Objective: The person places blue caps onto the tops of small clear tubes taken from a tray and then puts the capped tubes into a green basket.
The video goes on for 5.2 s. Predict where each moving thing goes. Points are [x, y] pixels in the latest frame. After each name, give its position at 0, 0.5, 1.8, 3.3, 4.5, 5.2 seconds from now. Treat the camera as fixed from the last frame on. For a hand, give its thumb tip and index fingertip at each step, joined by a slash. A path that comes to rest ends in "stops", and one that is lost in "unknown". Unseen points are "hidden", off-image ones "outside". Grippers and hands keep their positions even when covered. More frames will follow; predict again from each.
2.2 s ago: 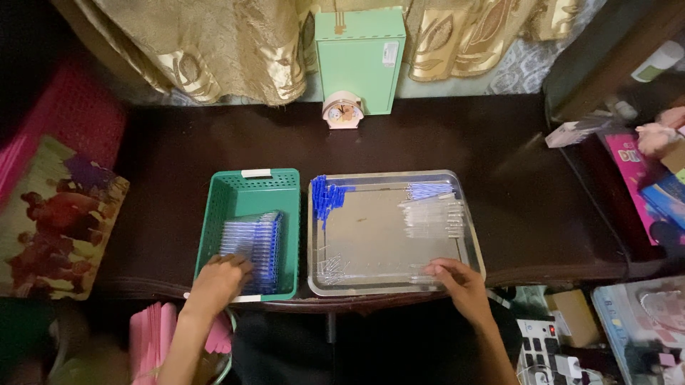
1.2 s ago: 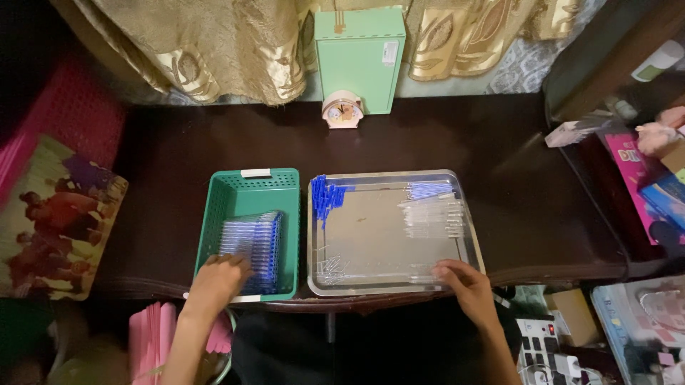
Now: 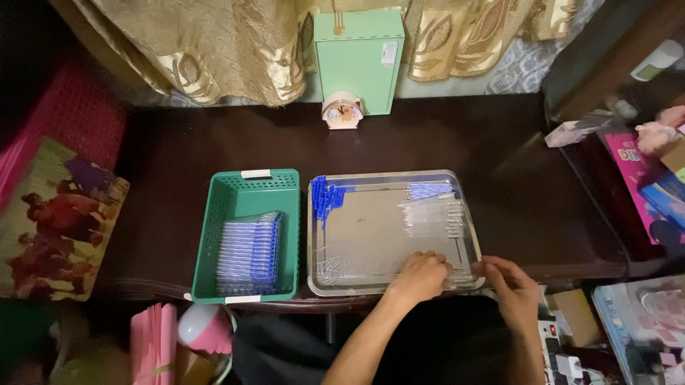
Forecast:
clear plastic pen tube: hidden hidden [321, 234] [334, 242] stops
left hand: [445, 282]/[446, 273] [439, 280]/[440, 277] [323, 242]/[328, 231] [332, 251]/[337, 239] stops
right hand: [490, 270]/[485, 261] [488, 269]/[482, 260] [344, 269]/[346, 261] [343, 278]/[347, 264] [346, 276]/[349, 264] [347, 275]/[342, 262]

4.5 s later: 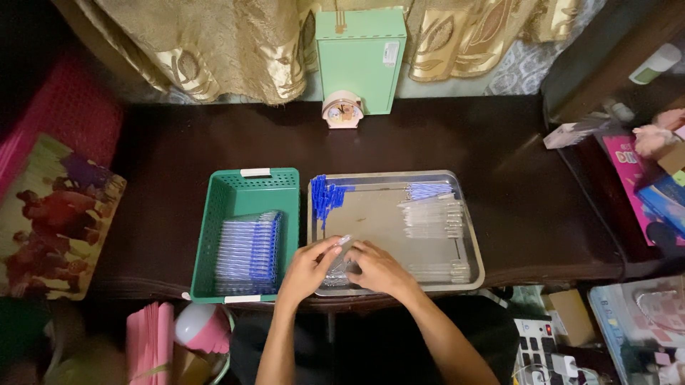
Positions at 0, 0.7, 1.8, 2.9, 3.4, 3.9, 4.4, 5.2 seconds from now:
right hand: [349, 276]/[351, 264] [350, 276]/[344, 262] [360, 249]/[355, 243] [365, 247]/[359, 244] [484, 258]/[498, 247] [487, 253]/[501, 245] [490, 259]/[502, 255] [486, 238]/[503, 234]

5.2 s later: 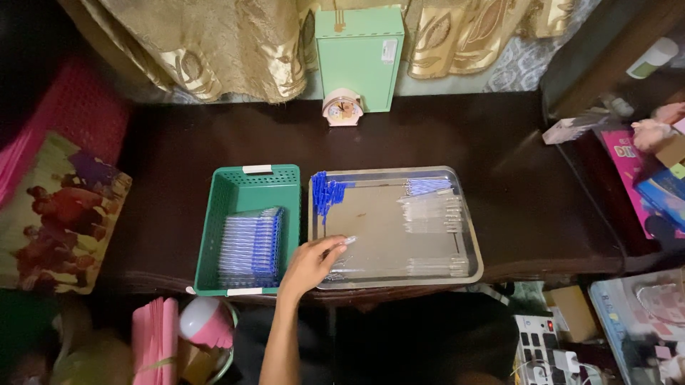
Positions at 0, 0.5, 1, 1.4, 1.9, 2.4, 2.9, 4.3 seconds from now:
thin blue ink refill: hidden hidden hidden hidden hidden hidden [371, 228] [336, 242]
right hand: [483, 232]/[500, 228] [480, 221]/[498, 219] [422, 187]/[415, 180] [424, 184]/[421, 179] [422, 183]/[424, 181] [404, 190]/[403, 181] [369, 233]/[364, 231] [352, 193]/[350, 183]

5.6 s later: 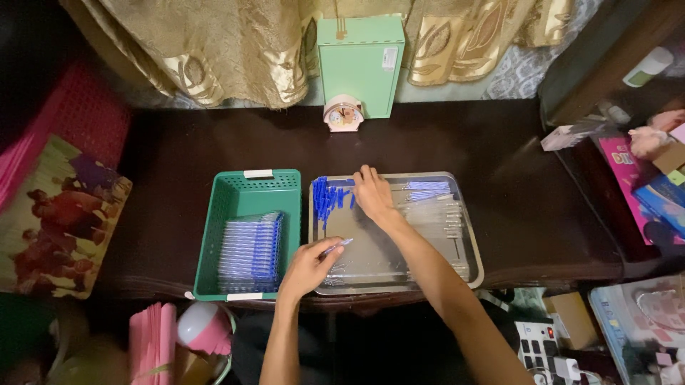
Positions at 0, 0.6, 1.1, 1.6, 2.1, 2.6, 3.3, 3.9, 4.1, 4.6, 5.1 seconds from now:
clear plastic pen tube: [337, 246] [339, 245] [340, 245] [340, 245] [340, 246] [338, 247] [327, 257] [247, 235] [256, 222] stops
blue pen cap: hidden [383, 193] [362, 232] [364, 236] [363, 239] [348, 244] [339, 259] [264, 232] [271, 219] stops
left hand: [340, 253]/[345, 244] [340, 252]/[344, 245] [340, 251]/[345, 242] [341, 251]/[346, 241] [342, 252]/[348, 243] [343, 253]/[348, 245] [310, 272]/[319, 252] [240, 252]/[244, 242] [242, 234]/[253, 232] [251, 227]/[254, 224] [250, 225]/[254, 222]
right hand: [358, 185]/[359, 180] [368, 197]/[376, 172] [360, 231]/[358, 222] [364, 234]/[361, 225] [362, 237]/[360, 227] [351, 243]/[344, 226] [368, 268]/[361, 244] [427, 258]/[418, 248] [433, 258]/[428, 248] [445, 265]/[437, 262] [446, 267]/[439, 262]

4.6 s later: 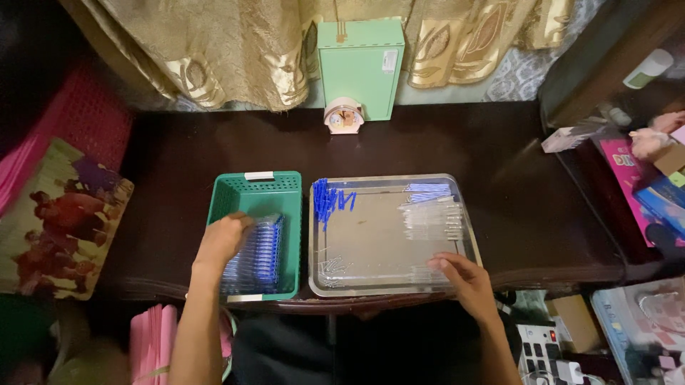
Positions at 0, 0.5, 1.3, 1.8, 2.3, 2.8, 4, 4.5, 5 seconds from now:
left hand: [249, 228]/[252, 225] [249, 227]/[253, 224] [219, 225]/[227, 209] [253, 214]/[260, 202] [431, 254]/[438, 245] [438, 266]/[438, 267] [327, 249]/[330, 236] [333, 253]/[334, 240] [334, 255]/[338, 242]
right hand: [442, 265]/[434, 262] [443, 267]/[436, 262] [447, 268]/[441, 263] [463, 262]/[457, 255] [500, 259]/[496, 249] [503, 264]/[498, 254] [354, 275]/[355, 262] [346, 278]/[353, 263] [345, 282]/[352, 268]

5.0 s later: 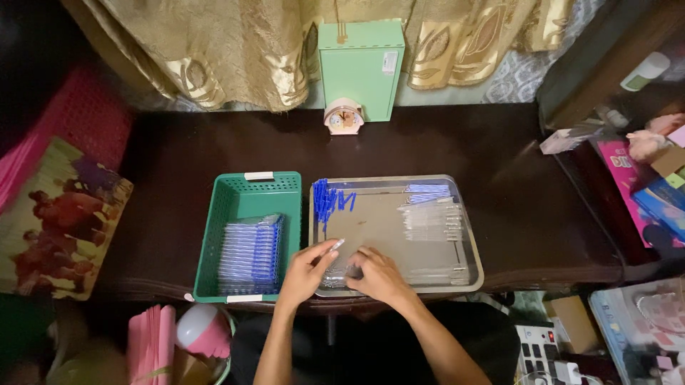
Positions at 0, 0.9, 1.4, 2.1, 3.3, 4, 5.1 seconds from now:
clear plastic pen tube: [335, 246] [346, 256] [345, 257] [339, 249] [332, 250] stops
left hand: [336, 255]/[340, 243] [343, 266]/[347, 255] [342, 268]/[349, 256] [338, 259]/[346, 249] [338, 255]/[345, 245] stops
right hand: [347, 282]/[354, 269] [368, 252]/[372, 242] [359, 253]/[360, 244] [411, 203]/[401, 189] [428, 183]/[429, 188] [429, 184]/[431, 188] [383, 244]/[379, 237]

